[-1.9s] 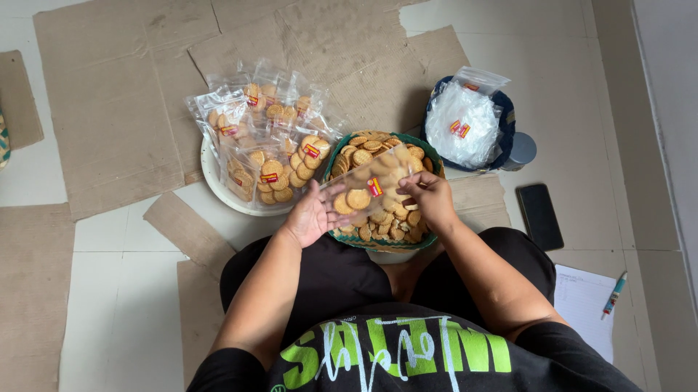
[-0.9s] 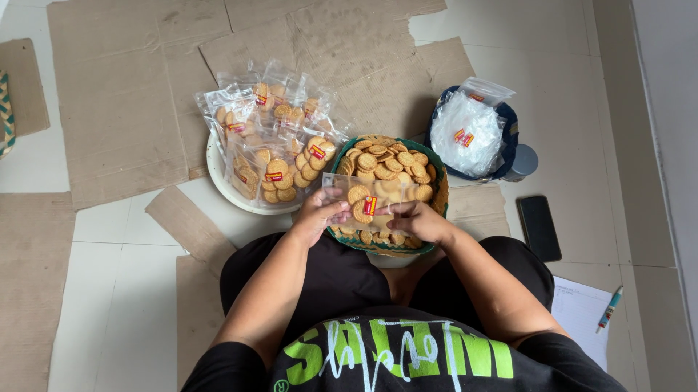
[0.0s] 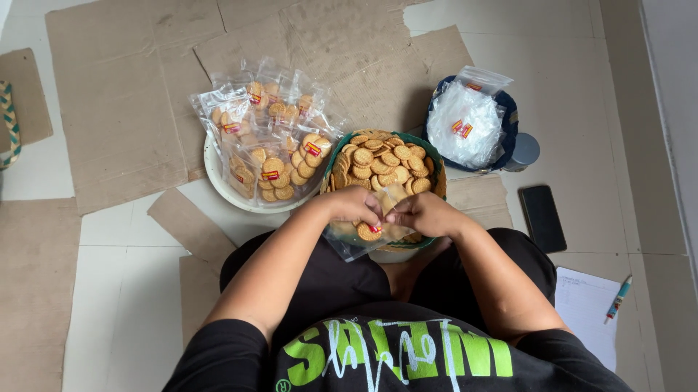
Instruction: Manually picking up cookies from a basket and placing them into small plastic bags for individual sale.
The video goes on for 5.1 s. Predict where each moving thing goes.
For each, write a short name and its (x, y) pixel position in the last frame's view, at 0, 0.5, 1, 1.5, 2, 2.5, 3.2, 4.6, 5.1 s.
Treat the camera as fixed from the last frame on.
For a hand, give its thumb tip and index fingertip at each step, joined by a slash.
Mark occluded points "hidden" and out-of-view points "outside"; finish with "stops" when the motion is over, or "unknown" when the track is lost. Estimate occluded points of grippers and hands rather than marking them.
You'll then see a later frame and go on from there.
clear plastic cookie bag with red label: (365, 226) (368, 205) (361, 179) (344, 179) (345, 185) (344, 187) (346, 189) (351, 194) (353, 196)
round golden cookie: hidden hidden hidden hidden hidden (418, 162) (395, 176) (382, 192) (373, 196)
left hand: (379, 230)/(382, 220) (355, 218)/(356, 212) (331, 181)/(331, 171) (319, 186)/(316, 181) (321, 186)/(321, 182) (324, 189)/(321, 180) (327, 189)/(322, 179) (329, 193)/(329, 183) (336, 195)/(335, 186)
right hand: (391, 221)/(387, 220) (390, 204)/(390, 205) (415, 167)/(402, 162) (374, 221)/(379, 209) (381, 215)/(386, 210) (425, 169)/(434, 147) (400, 183)/(402, 178) (387, 202)/(383, 175) (383, 210)/(382, 182)

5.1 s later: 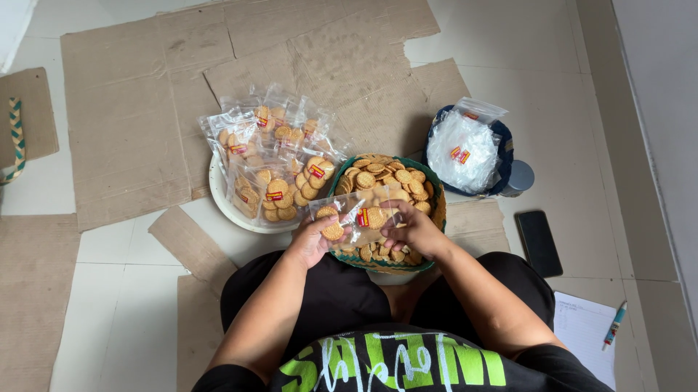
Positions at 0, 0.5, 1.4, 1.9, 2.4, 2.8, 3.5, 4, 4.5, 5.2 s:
clear plastic cookie bag with red label: (353, 218) (356, 219) (355, 220) (354, 217) (351, 222) (354, 216) (355, 222) (355, 226) (336, 200) (341, 201)
round golden cookie: (373, 218) (361, 218) (350, 214) (349, 217) (349, 213) (345, 212) (348, 216) (347, 217) (320, 197) (328, 200)
left hand: (336, 216)/(335, 207) (339, 218)/(339, 205) (346, 221)/(341, 216) (347, 224)/(341, 216) (350, 227)/(343, 217) (345, 223)/(340, 221) (350, 225)/(343, 221) (352, 229)/(344, 222) (322, 204)/(323, 208) (328, 207)/(330, 211)
right hand: (383, 232)/(382, 205) (383, 235)/(380, 223) (378, 236)/(370, 221) (384, 218)/(374, 210) (374, 243)/(364, 224) (385, 222)/(382, 218) (376, 235)/(376, 210) (382, 245)/(365, 210) (405, 197)/(401, 193) (350, 252)/(344, 240)

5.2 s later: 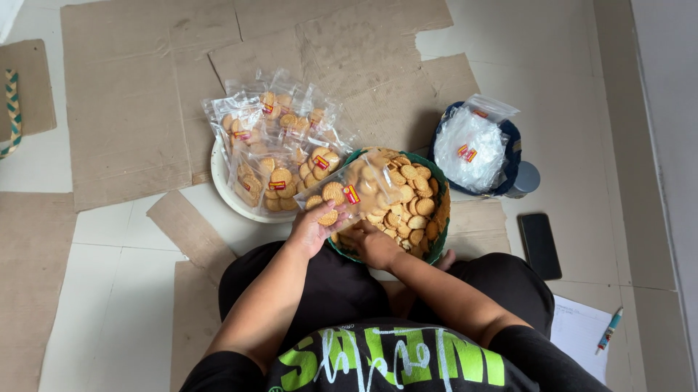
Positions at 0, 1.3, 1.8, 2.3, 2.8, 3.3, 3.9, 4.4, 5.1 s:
clear plastic cookie bag with red label: (347, 195) (353, 206) (355, 211) (355, 214) (357, 214) (359, 213) (356, 209) (342, 193) (345, 198)
round golden cookie: (334, 193) (342, 202) (347, 206) (348, 207) (350, 207) (351, 205) (348, 204) (330, 191) (332, 196)
round golden cookie: hidden (406, 189) (382, 213) (371, 219) (369, 218) (359, 221) (352, 219) (339, 205) (340, 210)
left hand: (334, 200)/(334, 205) (341, 211)/(338, 212) (346, 214)/(342, 215) (350, 215)/(343, 210) (351, 216)/(344, 209) (350, 215)/(344, 209) (347, 215)/(341, 208) (330, 202)/(325, 197) (333, 205)/(327, 201)
right hand: (351, 247)/(346, 234) (409, 191)/(416, 177) (389, 213)/(387, 201) (383, 227)/(376, 209) (384, 224)/(378, 207) (384, 227)/(377, 216) (386, 217)/(384, 211) (393, 209)/(397, 207) (407, 194)/(406, 188)

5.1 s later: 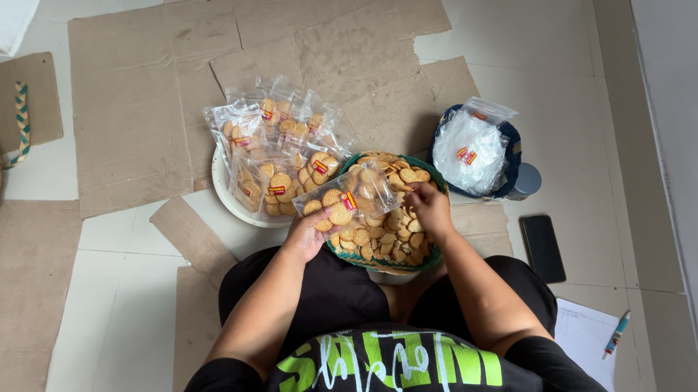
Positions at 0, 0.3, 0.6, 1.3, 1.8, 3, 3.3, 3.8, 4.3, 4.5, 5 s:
clear plastic cookie bag with red label: (345, 201) (344, 202) (347, 203) (350, 210) (352, 209) (357, 216) (357, 215) (342, 193) (346, 193) (347, 197) (352, 203)
round golden cookie: (340, 213) (339, 215) (342, 216) (347, 219) (347, 220) (355, 227) (355, 224) (340, 208) (341, 208) (343, 211) (349, 217)
round golden cookie: hidden (422, 177) (412, 177) (397, 187) (382, 202) (368, 209) (364, 206) (348, 189) (350, 191) (353, 194) (359, 199)
left hand: (332, 208)/(327, 204) (332, 210)/(327, 205) (335, 211)/(330, 206) (339, 214)/(334, 208) (341, 216)/(335, 210) (352, 223)/(346, 217) (350, 222)/(344, 218) (333, 204)/(327, 203) (332, 205)/(328, 206) (334, 208)/(332, 209) (341, 211)/(337, 211)
right hand: (407, 195)/(405, 190) (430, 180)/(432, 175) (420, 182)/(426, 172) (404, 190)/(408, 178) (391, 209)/(391, 198) (376, 220)/(378, 207) (381, 212)/(379, 197) (399, 208)/(396, 204) (394, 210)/(397, 203) (412, 189)/(419, 176) (412, 187)/(416, 176)

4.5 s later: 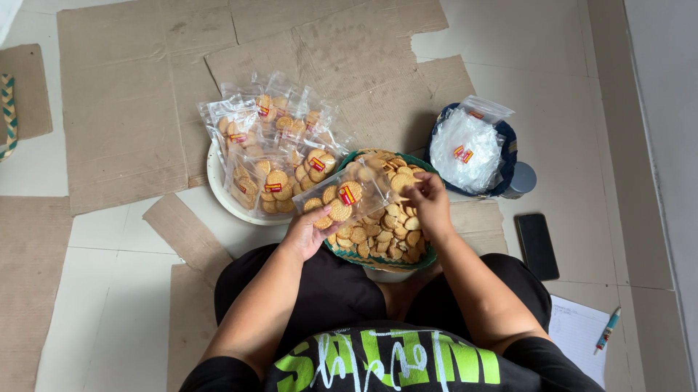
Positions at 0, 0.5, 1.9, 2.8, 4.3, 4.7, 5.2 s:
clear plastic cookie bag with red label: (344, 196) (348, 201) (361, 219) (357, 211) (339, 197) (341, 199) (344, 201)
round golden cookie: (339, 210) (345, 216) (354, 229) (352, 221) (329, 211) stops
round golden cookie: (350, 193) (356, 198) (363, 211) (361, 204) hidden hidden hidden
round golden cookie: (402, 184) (401, 185) (382, 221) (375, 214) hidden hidden hidden
left hand: (331, 207)/(328, 207) (338, 209)/(334, 209) (350, 225)/(343, 217) (342, 210)/(340, 210) (320, 201)/(320, 200) (323, 201)/(321, 200) (326, 204)/(324, 202)
right hand: (409, 188)/(415, 175) (409, 186)/(412, 175) (386, 220)/(381, 218) (377, 214)/(382, 205) (404, 221)/(415, 207) (412, 219)/(413, 215) (408, 191)/(407, 184)

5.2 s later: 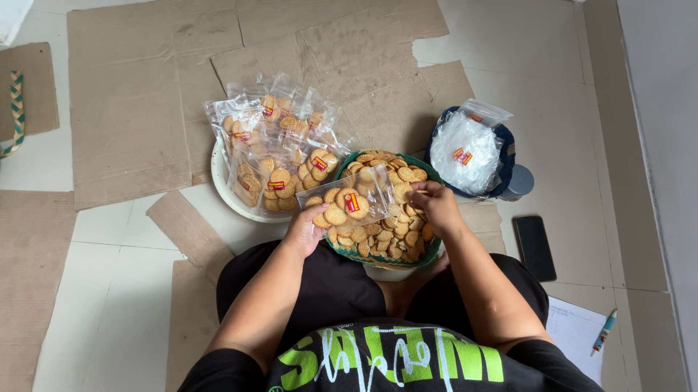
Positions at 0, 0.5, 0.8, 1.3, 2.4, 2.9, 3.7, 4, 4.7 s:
clear plastic cookie bag with red label: (347, 203) (352, 208) (353, 211) (355, 212) (385, 235) (386, 260) (389, 254) stops
round golden cookie: (402, 193) (393, 194) (386, 200) (381, 203) hidden hidden hidden hidden hidden
left hand: (330, 205)/(327, 203) (333, 208)/(330, 203) (337, 208)/(332, 203) (338, 208)/(334, 206) (356, 210)/(374, 233) (391, 236)/(389, 230) (376, 223)/(374, 220) (376, 224)/(374, 221) (372, 225)/(369, 228)
right hand: (411, 194)/(411, 187) (399, 194)/(400, 186) (395, 202)/(398, 192) (391, 209)/(393, 201) (400, 213)/(402, 210) (388, 227)/(391, 222) (381, 219)/(381, 220) (371, 224)/(376, 224) (385, 209)/(389, 220)

